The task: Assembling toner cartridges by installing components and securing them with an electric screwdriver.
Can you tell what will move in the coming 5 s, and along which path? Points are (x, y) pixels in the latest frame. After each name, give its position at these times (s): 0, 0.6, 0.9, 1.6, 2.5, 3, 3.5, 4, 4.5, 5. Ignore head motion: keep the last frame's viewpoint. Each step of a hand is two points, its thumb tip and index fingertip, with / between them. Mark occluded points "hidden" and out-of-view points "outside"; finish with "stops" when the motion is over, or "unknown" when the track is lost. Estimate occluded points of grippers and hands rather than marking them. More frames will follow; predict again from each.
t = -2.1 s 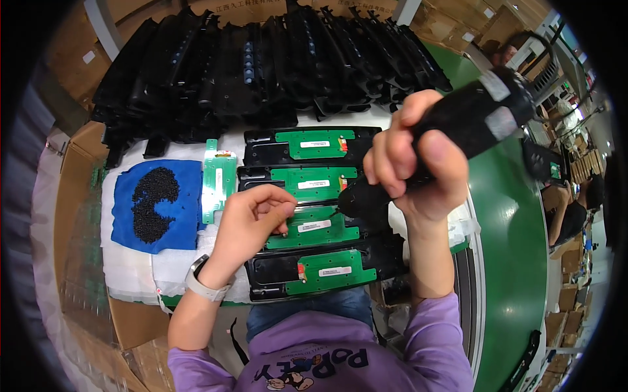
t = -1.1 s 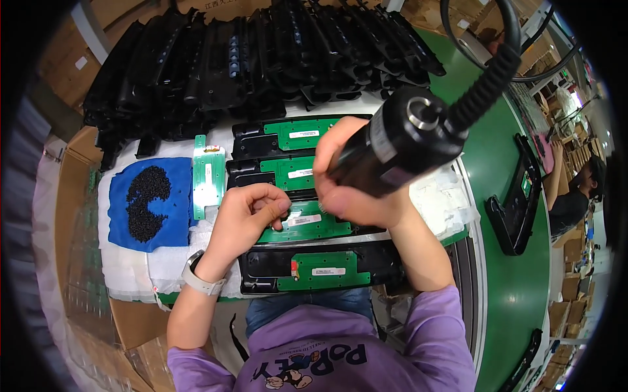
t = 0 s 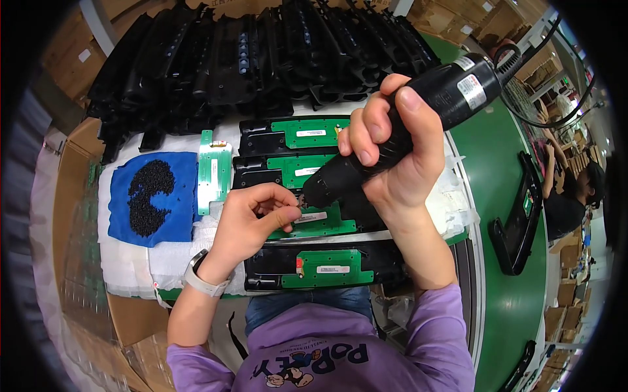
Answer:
black electric screwdriver: (407, 127) (451, 145) (431, 161) (443, 180) stops
black panel with green circuit board: (299, 171) (299, 171) (299, 171) (311, 169) (308, 129) stops
black panel with green circuit board: (310, 220) (310, 220) (310, 220) (310, 220) (310, 220) (310, 220) (319, 181) (312, 170) (312, 164) (308, 162)
black panel with green circuit board: (324, 268) (324, 268) (324, 268) (324, 268) (324, 268) (324, 268) (322, 225) (311, 213) (305, 206) (315, 203)
left hand: (295, 210)/(295, 209) (259, 181)/(267, 183) (259, 174)/(268, 178) (267, 179)/(269, 181) (234, 168)/(239, 167) (236, 166)/(244, 164) (211, 157)/(222, 153) (214, 157)/(226, 154) (221, 155)/(230, 153) (226, 160)/(236, 158)
right hand: (419, 91)/(390, 81) (434, 147)/(439, 126) (432, 170)/(440, 141) (357, 189)/(353, 155) (346, 117)/(352, 103) (336, 234)/(324, 190) (333, 251)/(314, 205) (318, 235)/(299, 193) (303, 230)/(291, 186) (356, 202)/(361, 159)

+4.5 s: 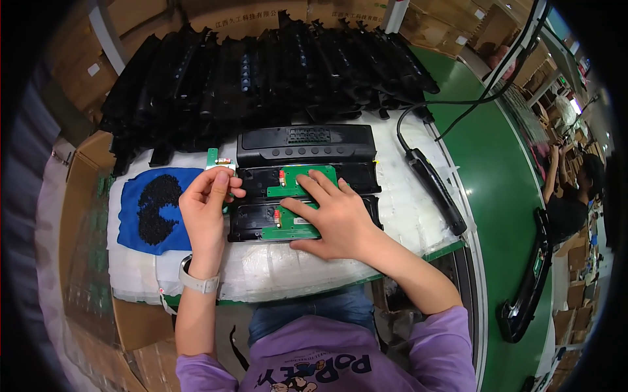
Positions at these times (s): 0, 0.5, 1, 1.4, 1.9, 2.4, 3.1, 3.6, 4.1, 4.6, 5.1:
black electric screwdriver: (437, 190) (437, 190) (433, 181) (387, 89) (340, 88) (349, 99) (330, 84) (315, 93) (360, 92) (335, 100) (310, 84)
left hand: (225, 172)/(233, 170) (229, 176)/(238, 175) (262, 191)/(265, 181) (265, 192)/(272, 182) (259, 198)/(263, 188) (260, 192)/(269, 188) (250, 190)/(247, 185) (252, 186)/(255, 179) (266, 200)/(269, 190) (266, 211)/(262, 180) (154, 211)/(145, 207)
right hand: (301, 242)/(289, 200) (350, 214)/(352, 174) (425, 189)/(429, 171) (438, 53)/(369, 14) (391, 53)/(322, 34) (370, 60)/(326, 54) (301, 89)/(301, 84) (279, 110)/(290, 110) (376, 73)/(329, 59) (351, 60)/(315, 59) (270, 100)/(277, 92)

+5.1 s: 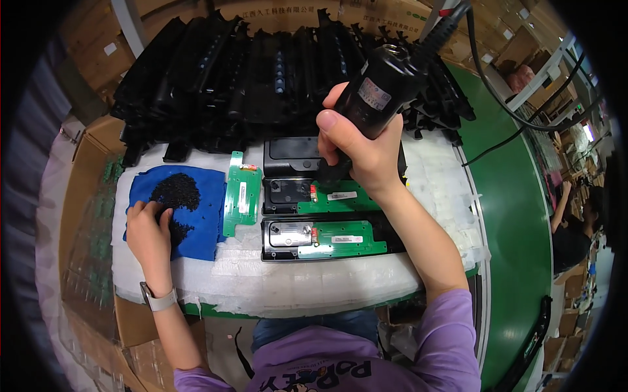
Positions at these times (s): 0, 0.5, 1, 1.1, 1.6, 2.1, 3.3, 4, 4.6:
black electric screwdriver: (368, 108) (345, 109) (443, 125) (449, 131) (419, 130) (396, 125) (438, 140) (433, 155) (428, 171)
left hand: (167, 211)/(156, 205) (159, 196)/(158, 194) (259, 193)/(265, 193) (292, 203)/(298, 201) (302, 221)/(303, 215) (276, 196)/(278, 192) (286, 196)/(297, 193) (287, 200)/(300, 199) (285, 202)/(297, 196)
right hand: (319, 118)/(325, 108) (297, 138)/(314, 135) (449, 94)/(412, 73) (479, 104)/(434, 77) (419, 99)/(384, 89) (357, 128)/(354, 114) (459, 118)/(413, 91) unknown

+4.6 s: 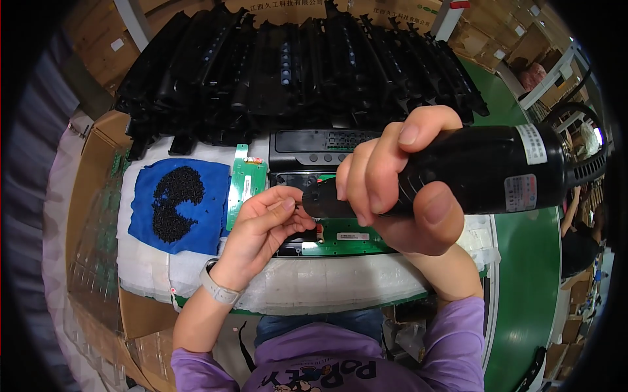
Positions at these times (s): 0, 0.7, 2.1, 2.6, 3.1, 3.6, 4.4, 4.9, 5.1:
black electric screwdriver: (442, 176) (390, 153) (368, 149) (345, 161) (412, 152) (411, 153) (413, 201) (417, 200) (466, 192)
left hand: (290, 199)/(303, 193) (280, 201)/(279, 186) (278, 200)/(281, 192) (277, 189)/(282, 187) (292, 210)/(297, 200) (297, 238)/(305, 207) (173, 177)/(170, 178) (261, 192)/(266, 192) (311, 226)/(317, 225)
right hand: (448, 191)/(405, 120) (339, 167)/(342, 122) (305, 174)/(314, 140) (282, 192)/(291, 175) (469, 117)/(418, 90) (455, 109)/(412, 88) (336, 220)/(360, 185) (345, 225)/(360, 180) (509, 195)/(475, 142)

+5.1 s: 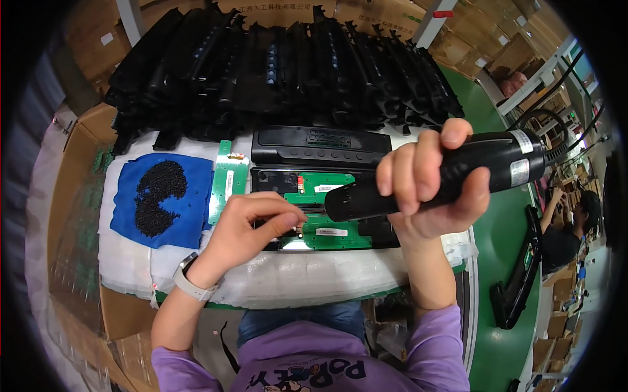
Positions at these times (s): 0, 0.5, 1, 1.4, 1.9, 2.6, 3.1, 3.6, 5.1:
black electric screwdriver: (442, 176) (429, 172) (427, 162) (409, 180) (462, 176) (458, 181) (441, 162) (436, 140) (430, 142)
left hand: (293, 218)/(299, 217) (302, 238)/(311, 223) (160, 194)/(152, 189) (154, 181)/(152, 180) (300, 208)/(306, 207) (313, 219)/(322, 210) (316, 219)/(324, 214) (294, 188)/(293, 191) (310, 207)/(313, 200)
right hand: (482, 177)/(449, 132) (476, 153)/(436, 123) (374, 181)/(383, 150) (345, 201)/(360, 175) (501, 179)/(468, 140) (505, 188)/(470, 146) (474, 136)/(447, 119) (440, 117)/(424, 108) (451, 122)/(430, 108)

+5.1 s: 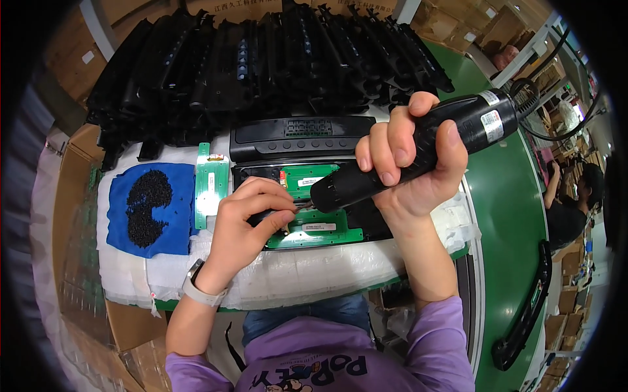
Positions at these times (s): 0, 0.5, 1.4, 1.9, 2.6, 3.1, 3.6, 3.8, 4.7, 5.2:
black electric screwdriver: (422, 150) (423, 158) (444, 130) (429, 140) (509, 170) (493, 156) (489, 165) (481, 163) (389, 178) (395, 167)
black panel with green circuit board: (306, 180) (306, 180) (310, 181) (308, 182) (315, 131) stops
black panel with green circuit board: (314, 225) (314, 225) (314, 225) (314, 225) (314, 225) (314, 225) (317, 200) (313, 186) (303, 186) (303, 186)
left hand: (288, 216)/(291, 208) (291, 217)/(292, 207) (273, 203)/(272, 195) (274, 206)/(272, 200) (271, 143)/(268, 136) (276, 150)/(270, 136) (309, 228)/(312, 213) (309, 213)/(312, 197) (133, 202)/(131, 205) (232, 187)/(238, 186)
right hand: (453, 121)/(422, 102) (461, 126)/(426, 106) (407, 133)/(405, 119) (370, 157)/(384, 142) (540, 183)/(524, 147) (518, 162)/(495, 124) (527, 172)/(504, 128) (523, 170)/(499, 131) (356, 191)/(350, 156) (400, 171)/(373, 138)

